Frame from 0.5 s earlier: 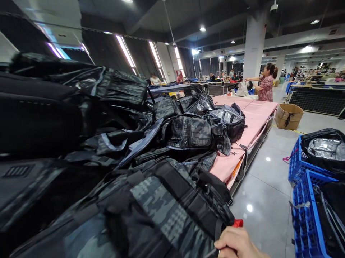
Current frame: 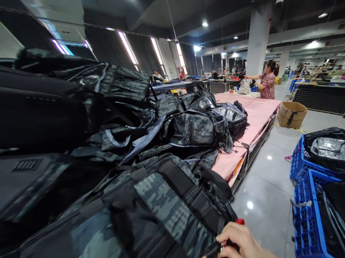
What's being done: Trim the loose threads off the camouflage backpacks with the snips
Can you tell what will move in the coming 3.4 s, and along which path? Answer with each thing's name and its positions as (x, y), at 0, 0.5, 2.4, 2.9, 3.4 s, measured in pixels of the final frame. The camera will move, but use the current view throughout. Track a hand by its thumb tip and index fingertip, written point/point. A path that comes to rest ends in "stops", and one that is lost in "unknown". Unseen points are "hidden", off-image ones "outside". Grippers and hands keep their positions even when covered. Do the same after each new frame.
red-handled thread snips: (237, 224) (241, 224) (242, 209) (239, 220) (242, 225)
camouflage backpack with black straps: (143, 219) (136, 238) (148, 201) (143, 213) (136, 232)
right hand: (222, 249)/(217, 247) (228, 240)/(223, 241) (236, 210)/(233, 214) (230, 224)/(228, 221) (234, 225)/(233, 223)

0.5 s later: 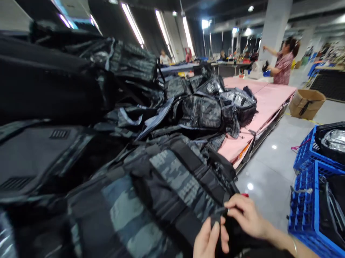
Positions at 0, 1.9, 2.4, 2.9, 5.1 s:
red-handled thread snips: (243, 198) (243, 187) (240, 196) (242, 200) (245, 193)
camouflage backpack with black straps: (151, 197) (159, 171) (156, 180) (151, 194) (155, 186)
right hand: (230, 209)/(225, 209) (237, 187)/(234, 191) (231, 198)/(229, 195) (235, 199)/(233, 197) (236, 191)/(234, 193)

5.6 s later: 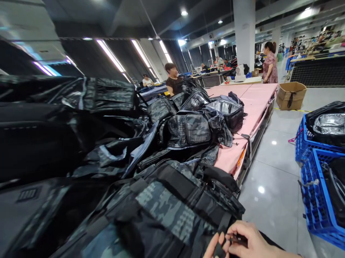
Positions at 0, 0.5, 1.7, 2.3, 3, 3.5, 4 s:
red-handled thread snips: (238, 239) (239, 244) (251, 223) (248, 220) (258, 226) (252, 219) (253, 220)
camouflage backpack with black straps: (148, 219) (143, 232) (150, 245) (151, 247) (149, 241) (150, 236) (148, 236)
right hand: (229, 249)/(228, 244) (235, 243)/(227, 245) (247, 233)/(241, 226) (245, 236)/(242, 236) (247, 208)/(246, 207) (245, 217)/(245, 214) (245, 217)/(246, 219)

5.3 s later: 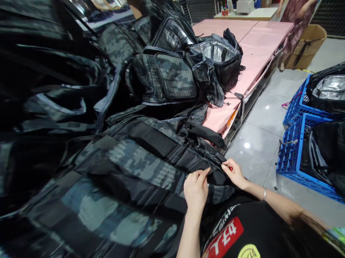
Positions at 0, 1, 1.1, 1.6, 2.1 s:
red-handled thread snips: (230, 168) (227, 165) (225, 164) (221, 163) (220, 163)
right hand: (223, 166)/(224, 168) (220, 163)/(221, 166) (218, 162)/(220, 165) (213, 161)/(214, 163) (214, 161)/(215, 163)

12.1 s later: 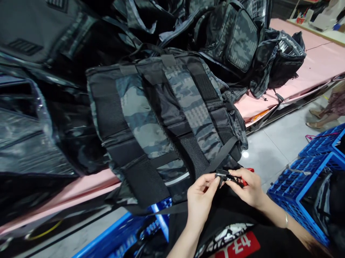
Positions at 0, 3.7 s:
camouflage backpack with black straps: (164, 129) (190, 98)

